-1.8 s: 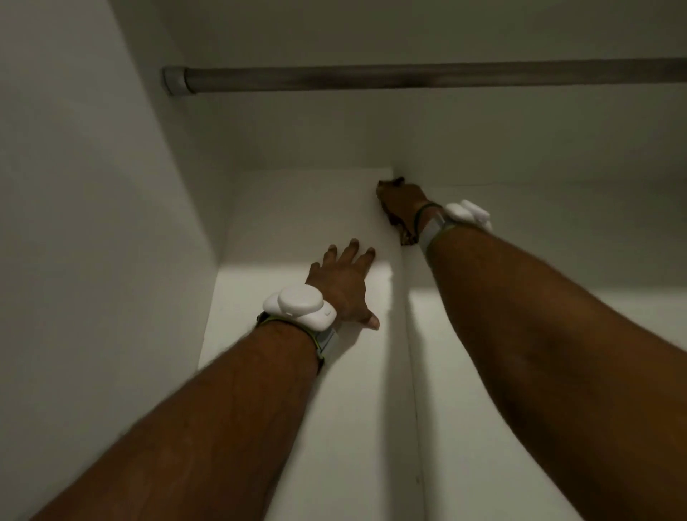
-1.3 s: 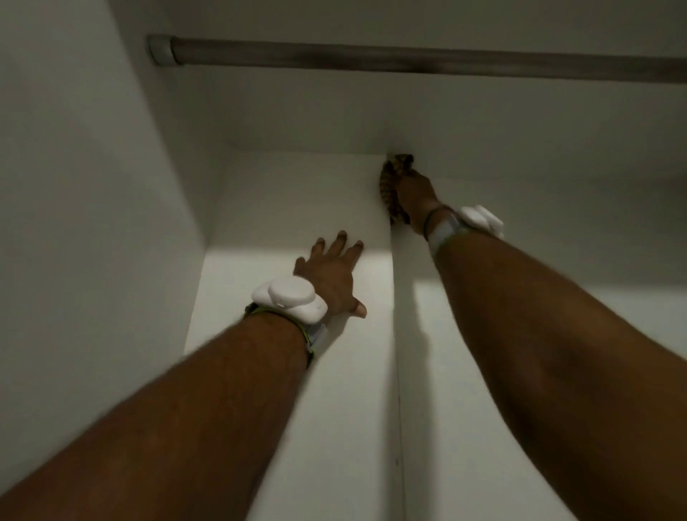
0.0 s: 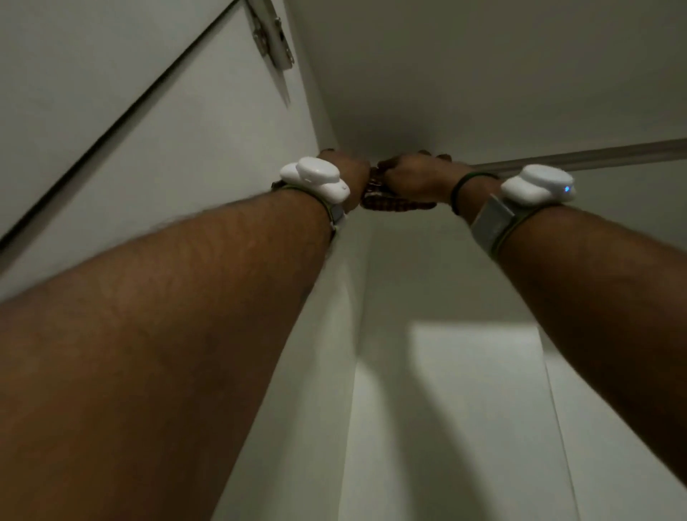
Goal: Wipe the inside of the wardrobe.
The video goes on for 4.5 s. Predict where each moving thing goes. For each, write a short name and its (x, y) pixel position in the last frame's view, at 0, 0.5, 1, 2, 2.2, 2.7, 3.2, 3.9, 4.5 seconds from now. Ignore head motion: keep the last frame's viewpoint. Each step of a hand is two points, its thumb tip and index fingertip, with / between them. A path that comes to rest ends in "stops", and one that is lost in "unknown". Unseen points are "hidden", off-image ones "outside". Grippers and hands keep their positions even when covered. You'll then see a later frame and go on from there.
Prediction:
checkered cleaning cloth: (395, 193) (396, 197) (404, 191) (466, 177) (470, 179) (524, 171) (593, 163) outside outside
left hand: (348, 187)/(349, 190) (354, 178)/(356, 182) (348, 193)/(351, 189) (367, 191)/(367, 193) (431, 195)/(429, 175) (425, 191)/(423, 177) (425, 191)/(422, 180) (547, 181)/(540, 168) (597, 176)/(573, 154)
right hand: (377, 171)/(378, 187) (381, 196)/(389, 191) (394, 201)/(413, 200) (473, 190)/(482, 172) (474, 192)/(484, 189) (537, 190)/(543, 176) (605, 175)/(619, 150) outside outside

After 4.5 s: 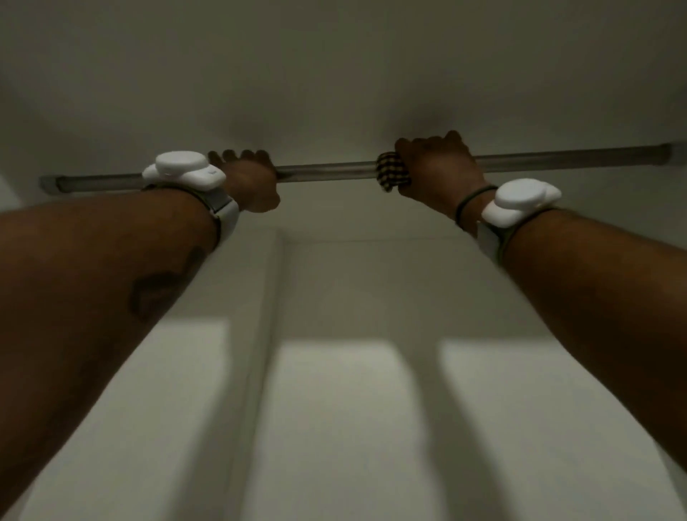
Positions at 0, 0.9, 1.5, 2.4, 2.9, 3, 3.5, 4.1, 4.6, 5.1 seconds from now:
checkered cleaning cloth: (395, 171) (524, 165) (599, 159) (519, 236) (260, 347) (218, 367) (199, 279) (160, 245) (261, 242) (154, 271)
left hand: (271, 189)/(258, 169) (380, 178)/(375, 173) (474, 173)/(461, 161) (415, 211)/(427, 151) (125, 308)/(134, 302) (64, 318)/(68, 312) (124, 363)/(129, 321) (141, 359)/(140, 313) (139, 360)/(137, 316) (143, 385)/(138, 334)
right hand: (413, 179)/(414, 158) (536, 180)/(544, 161) (627, 180)/(623, 160) (527, 261)/(539, 236) (266, 344)/(259, 348) (218, 361)/(219, 364) (183, 298)/(193, 267) (130, 259)/(151, 234) (232, 252)/(256, 232) (133, 291)/(142, 261)

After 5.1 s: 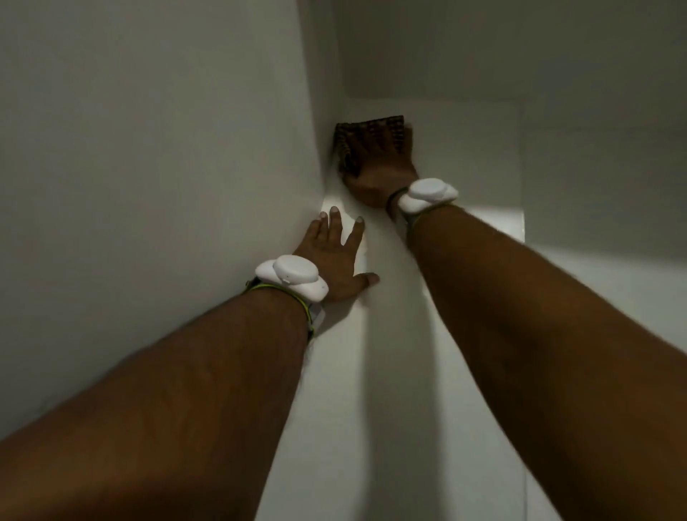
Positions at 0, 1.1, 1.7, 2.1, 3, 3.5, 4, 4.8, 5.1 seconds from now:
checkered cleaning cloth: (369, 141) (502, 219) (454, 253) (384, 278) (320, 358) (503, 445) (306, 447) outside outside
left hand: (375, 273)/(359, 215) (366, 349)/(346, 293) (365, 380)/(339, 311) (373, 429)/(327, 351) outside/(302, 440) outside/(292, 484) outside outside outside
right hand: (346, 163)/(351, 127) (460, 237)/(497, 209) (431, 293)/(437, 243) (354, 317)/(362, 271) (307, 407)/(302, 348) (478, 496)/(483, 430) (297, 509)/(285, 446) outside outside

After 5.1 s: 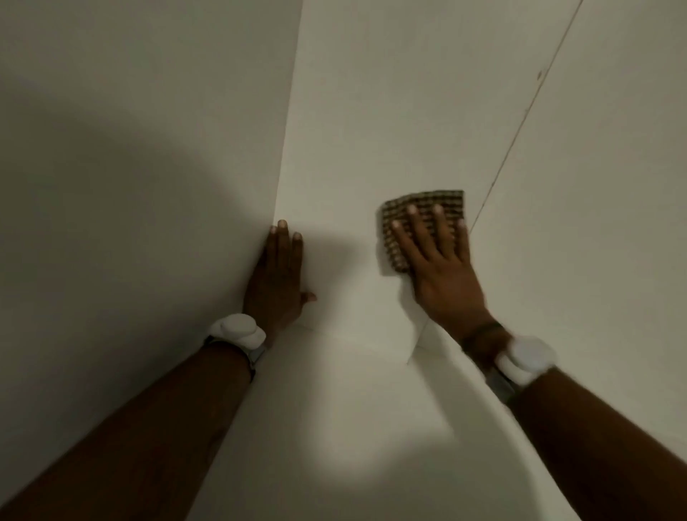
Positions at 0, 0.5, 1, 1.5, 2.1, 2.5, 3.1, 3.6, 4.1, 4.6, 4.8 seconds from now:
checkered cleaning cloth: (423, 228) (310, 238) (417, 292) (290, 278) (372, 329) (287, 297) (429, 381) (488, 413) (530, 439) (525, 437) (556, 437)
left hand: (314, 298)/(293, 239) (311, 331)/(288, 287) (305, 335)/(284, 295) (282, 338)/(277, 331) (296, 346)/(278, 323) (277, 350)/(272, 347) (276, 352)/(272, 350) (425, 416)/(416, 403) (519, 421)/(510, 444) (517, 426)/(500, 418) (538, 429)/(536, 425)
right hand: (424, 265)/(408, 223) (319, 265)/(294, 236) (431, 320)/(401, 290) (306, 308)/(276, 288) (385, 350)/(356, 332) (298, 324)/(294, 322) (443, 398)/(414, 368) (499, 424)/(485, 400) (534, 472)/(509, 428) (548, 441)/(564, 404) (540, 503)/(547, 416)

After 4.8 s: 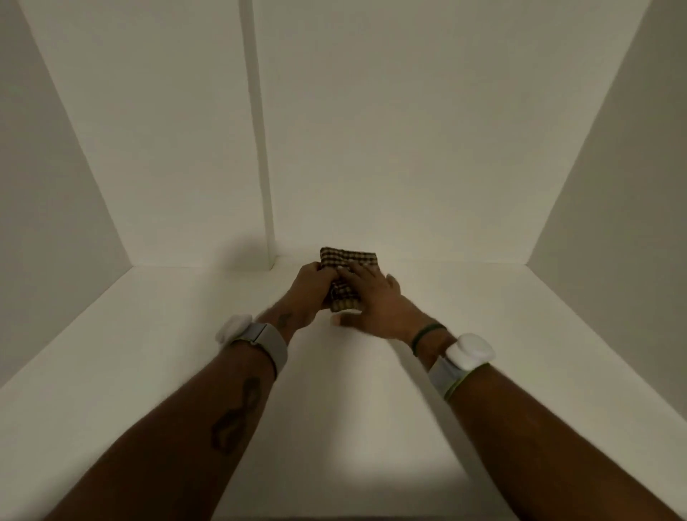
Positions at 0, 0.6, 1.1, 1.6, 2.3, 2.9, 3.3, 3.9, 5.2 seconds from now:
checkered cleaning cloth: (348, 276) (437, 256) (486, 39) outside outside outside outside outside hidden
left hand: (336, 276)/(340, 275) (400, 264)/(409, 268) (381, 77)/(396, 88) outside outside outside outside outside unknown
right hand: (330, 319)/(343, 265) (445, 247)/(436, 253) (497, 36)/(481, 47) outside outside outside outside outside unknown

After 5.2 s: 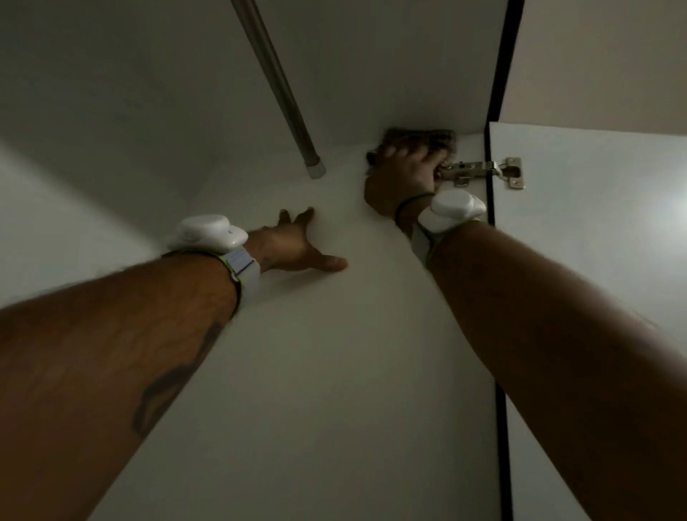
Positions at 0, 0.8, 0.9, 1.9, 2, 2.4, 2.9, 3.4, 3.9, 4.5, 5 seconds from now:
checkered cleaning cloth: (412, 148) (397, 174) (370, 177) (428, 200) (452, 200) (245, 214) (301, 228) (378, 233) (177, 273) (410, 293) (137, 313)
left hand: (346, 264)/(309, 207) (292, 282)/(254, 230) (273, 290)/(235, 239) (254, 291)/(221, 271) (259, 297)/(223, 270) (245, 329)/(191, 290) (200, 351)/(147, 333) (184, 382)/(162, 309) (161, 381)/(141, 319) (147, 413)/(125, 350) (88, 474)/(91, 378)
right hand: (376, 172)/(398, 149) (358, 196)/(397, 175) (328, 197)/(367, 177) (378, 234)/(420, 200) (398, 232)/(447, 202) (214, 247)/(232, 213) (276, 267)/(288, 234) (315, 268)/(364, 235) (147, 310)/(163, 275) (341, 323)/(399, 285) (104, 359)/(129, 318)

